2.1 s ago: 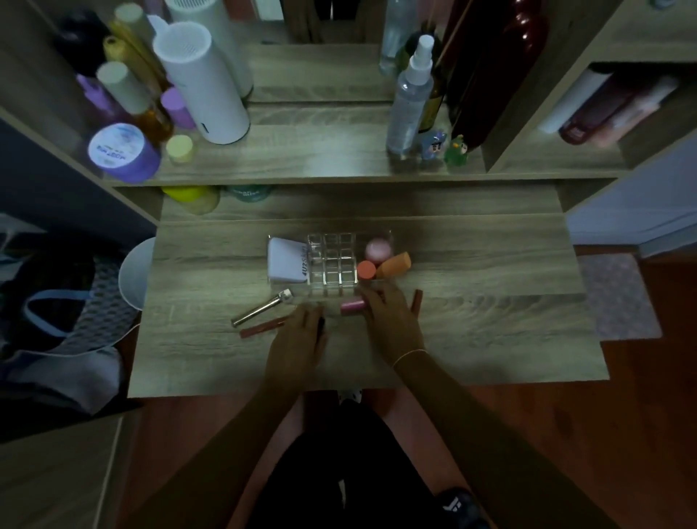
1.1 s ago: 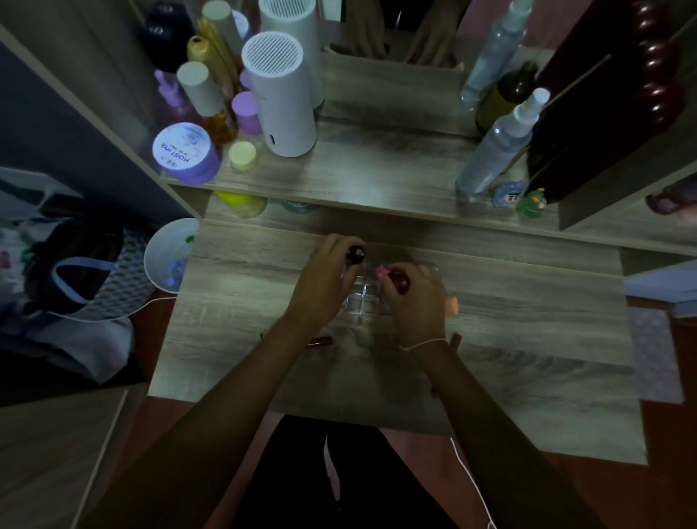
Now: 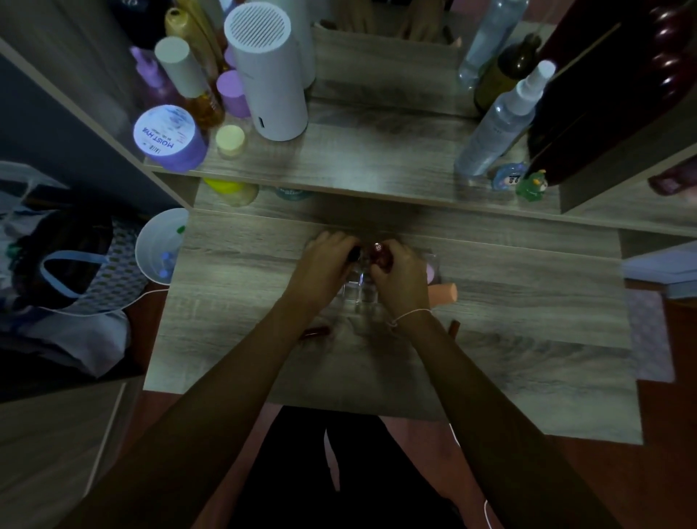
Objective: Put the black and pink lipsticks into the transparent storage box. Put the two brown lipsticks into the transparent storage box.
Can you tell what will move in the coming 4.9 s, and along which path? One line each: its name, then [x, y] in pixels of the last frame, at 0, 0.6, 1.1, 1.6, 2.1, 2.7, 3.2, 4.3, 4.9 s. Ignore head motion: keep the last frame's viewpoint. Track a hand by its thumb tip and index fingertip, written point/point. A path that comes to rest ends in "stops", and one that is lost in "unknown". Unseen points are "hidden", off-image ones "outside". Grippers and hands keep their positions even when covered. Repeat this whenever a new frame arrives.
brown lipstick: [314, 333] [314, 333] [313, 353] [307, 360] [299, 376] [344, 275] [345, 261] [350, 269] [351, 272]
brown lipstick: [453, 329] [453, 329] [449, 339] [439, 340] [385, 343] [403, 279] [409, 255] [396, 260] [396, 258]
left hand: [352, 260]/[357, 243] [311, 284]/[307, 267] [317, 342]/[313, 320] [308, 353]/[308, 337] [310, 362]/[312, 344] [357, 273]/[361, 261] [348, 268]/[351, 255] [352, 276]/[351, 263] [353, 279]/[348, 260]
right hand: [376, 265]/[375, 248] [394, 299]/[397, 282] [434, 350]/[440, 335] [430, 364]/[444, 355] [369, 371]/[378, 369] [393, 302]/[399, 292] [394, 264]/[402, 254] [392, 274]/[394, 259] [395, 273]/[399, 257]

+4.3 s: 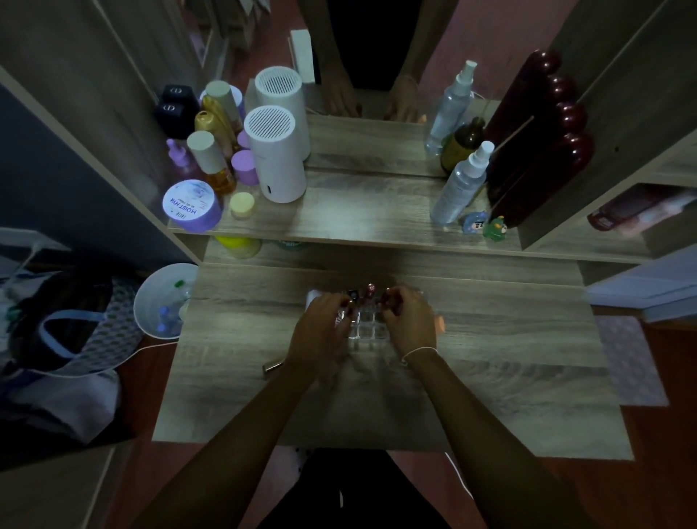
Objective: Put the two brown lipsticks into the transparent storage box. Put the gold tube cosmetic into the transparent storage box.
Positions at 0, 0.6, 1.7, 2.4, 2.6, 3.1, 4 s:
gold cosmetic tube: [273, 365] [273, 365] [278, 366] [384, 362] [386, 338] [372, 312] [368, 309]
left hand: [350, 314]/[349, 303] [352, 316]/[346, 300] [240, 386]/[244, 356] [328, 386]/[332, 343] [333, 381]/[332, 336] [332, 378]/[328, 337] [331, 373]/[330, 331]
right hand: [385, 311]/[386, 297] [388, 309]/[390, 295] [302, 370]/[299, 348] [379, 375]/[387, 375] [377, 342]/[385, 336] [367, 321]/[369, 313] [368, 330]/[373, 322]

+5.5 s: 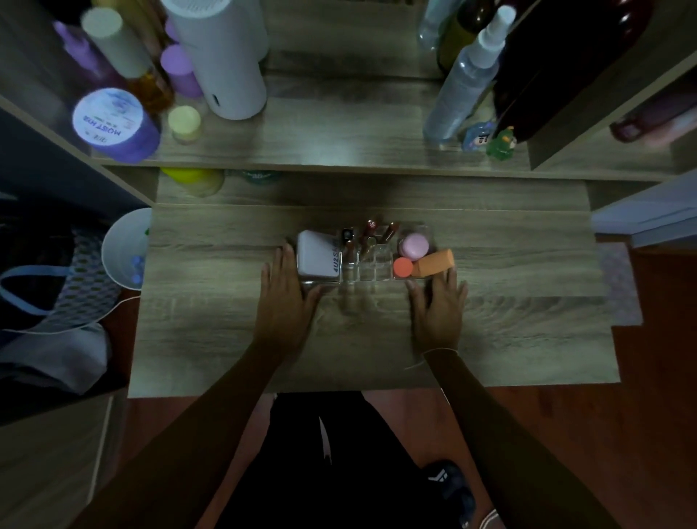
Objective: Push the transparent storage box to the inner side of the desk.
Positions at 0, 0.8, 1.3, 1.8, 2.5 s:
black lipstick: [347, 236] [438, 229] [488, 222] [499, 221] [502, 220]
pink lipstick: [369, 229] [459, 226] [505, 219] [514, 218] [516, 216]
brown lipstick: [351, 253] [442, 242] [492, 232] [503, 232] [504, 232]
brown lipstick: [389, 232] [477, 231] [526, 223] [534, 221] [535, 219]
gold cosmetic tube: [369, 247] [452, 243] [499, 237] [509, 236] [513, 232]
transparent storage box: [366, 257] [447, 253] [493, 246] [502, 244] [504, 243]
left hand: [323, 282]/[290, 248] [407, 279]/[384, 236] [454, 272]/[435, 233] [458, 286]/[441, 245] [462, 290]/[446, 249]
right hand: [413, 280]/[429, 264] [483, 284]/[515, 273] [527, 279]/[560, 269] [538, 281]/[572, 269] [537, 283]/[569, 269]

